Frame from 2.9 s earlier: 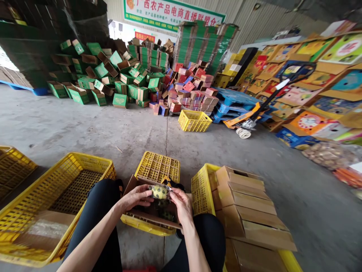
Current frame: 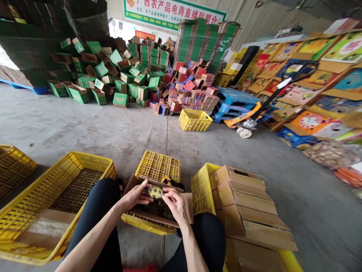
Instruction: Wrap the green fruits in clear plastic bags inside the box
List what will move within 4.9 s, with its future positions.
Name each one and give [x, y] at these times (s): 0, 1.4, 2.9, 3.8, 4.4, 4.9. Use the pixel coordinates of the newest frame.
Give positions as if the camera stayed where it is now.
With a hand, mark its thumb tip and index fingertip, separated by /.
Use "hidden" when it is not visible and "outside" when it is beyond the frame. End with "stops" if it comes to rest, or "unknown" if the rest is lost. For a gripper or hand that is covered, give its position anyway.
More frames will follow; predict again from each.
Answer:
left hand: [148, 180]/[153, 186] [151, 193]/[154, 183] [151, 197]/[155, 181] [152, 194]/[154, 184] [151, 190]/[154, 178] [152, 194]/[154, 187]
right hand: [163, 195]/[165, 199] [169, 191]/[167, 189] [164, 195]/[163, 186] [166, 193]/[164, 185] [164, 197]/[164, 188] [164, 196]/[164, 183]

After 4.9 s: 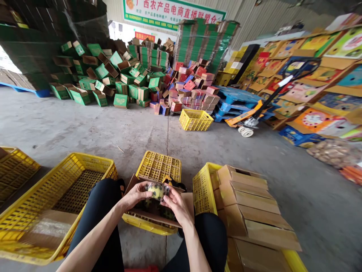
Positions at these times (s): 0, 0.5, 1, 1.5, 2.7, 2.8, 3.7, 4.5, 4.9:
right hand: [164, 196]/[164, 183] [168, 191]/[163, 188] [165, 192]/[161, 189] [167, 191]/[164, 188] [165, 199]/[165, 191] [165, 199]/[165, 191] [167, 195]/[166, 187] [168, 192]/[170, 195] [170, 189]/[164, 189]

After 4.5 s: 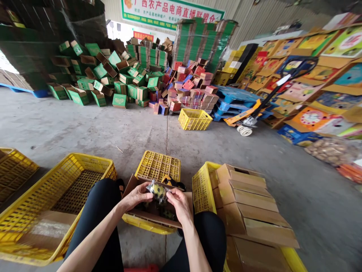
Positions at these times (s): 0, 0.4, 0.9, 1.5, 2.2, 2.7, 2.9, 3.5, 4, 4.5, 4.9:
yellow-green fruit in dotted clear bag: [159, 192] [158, 192] [157, 192] [156, 194] [156, 197] [157, 194] [155, 194] [151, 199] [158, 193] stops
left hand: [152, 195]/[155, 185] [152, 194]/[155, 186] [152, 198]/[156, 182] [152, 191]/[154, 189] [151, 202]/[154, 190] [152, 197]/[157, 188] [152, 196]/[156, 188] [154, 198]/[157, 196] [153, 194]/[156, 186] stops
right hand: [167, 192]/[169, 195] [169, 188]/[164, 189] [164, 194]/[163, 187] [160, 201]/[160, 187] [164, 194]/[162, 192] [164, 194]/[163, 191] [161, 196]/[162, 193] [161, 195]/[160, 189] [168, 189]/[168, 191] [167, 190]/[168, 191] [163, 193]/[163, 186]

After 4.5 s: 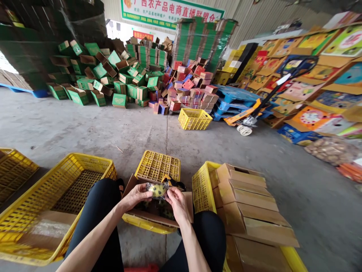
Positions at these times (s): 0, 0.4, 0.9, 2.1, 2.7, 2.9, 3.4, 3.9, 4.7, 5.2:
left hand: [153, 193]/[156, 189] [153, 193]/[156, 188] [152, 192]/[154, 185] [152, 193]/[157, 185] [151, 191]/[156, 186] [150, 190]/[155, 185] [151, 194]/[154, 182] [149, 185]/[151, 184] [151, 186]/[154, 190] [150, 191]/[151, 186]
right hand: [167, 189]/[168, 191] [163, 193]/[163, 185] [161, 194]/[160, 186] [161, 194]/[162, 184] [166, 192]/[162, 187] [165, 191]/[163, 189] [163, 193]/[160, 193] [163, 193]/[159, 192] [163, 196]/[160, 194] [167, 190]/[164, 184]

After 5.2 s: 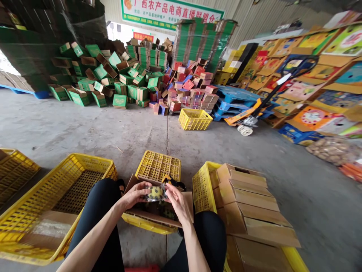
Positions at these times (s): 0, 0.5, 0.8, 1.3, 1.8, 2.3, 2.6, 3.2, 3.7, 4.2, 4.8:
yellow-green fruit in dotted clear bag: [156, 193] [156, 195] [156, 193] [155, 195] [150, 192] [145, 195] [145, 195] [143, 202] stops
green fruit in dotted clear bag: hidden hidden hidden hidden [162, 203] [162, 203] [160, 204] [158, 190] [159, 190] [158, 189] [156, 188]
left hand: [150, 191]/[151, 186] [151, 197]/[153, 187] [149, 187]/[154, 184] [151, 190]/[153, 189] [147, 192]/[146, 187] [143, 200]/[143, 195] [144, 201]/[144, 198] [152, 189]/[151, 187] [152, 185]/[148, 188] [150, 181]/[152, 186] [151, 189]/[152, 182]
right hand: [167, 190]/[164, 184] [165, 193]/[164, 194] [165, 192]/[165, 194] [163, 195]/[163, 198] [170, 199]/[165, 197] [159, 193]/[161, 190] [165, 203]/[159, 198] [168, 188]/[166, 187] [168, 186]/[166, 189] [169, 187]/[166, 186] [164, 190]/[163, 185]

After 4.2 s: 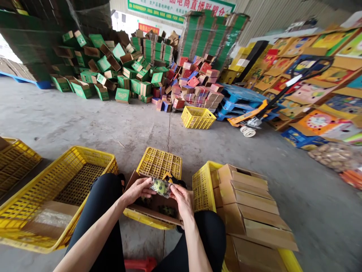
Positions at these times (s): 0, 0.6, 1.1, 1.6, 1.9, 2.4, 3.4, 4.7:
left hand: [153, 179]/[154, 184] [154, 186]/[154, 179] [152, 183]/[156, 176] [152, 184]/[155, 179] [153, 189]/[155, 182] [155, 193]/[158, 183] [154, 182]/[152, 183] [154, 186]/[157, 180]

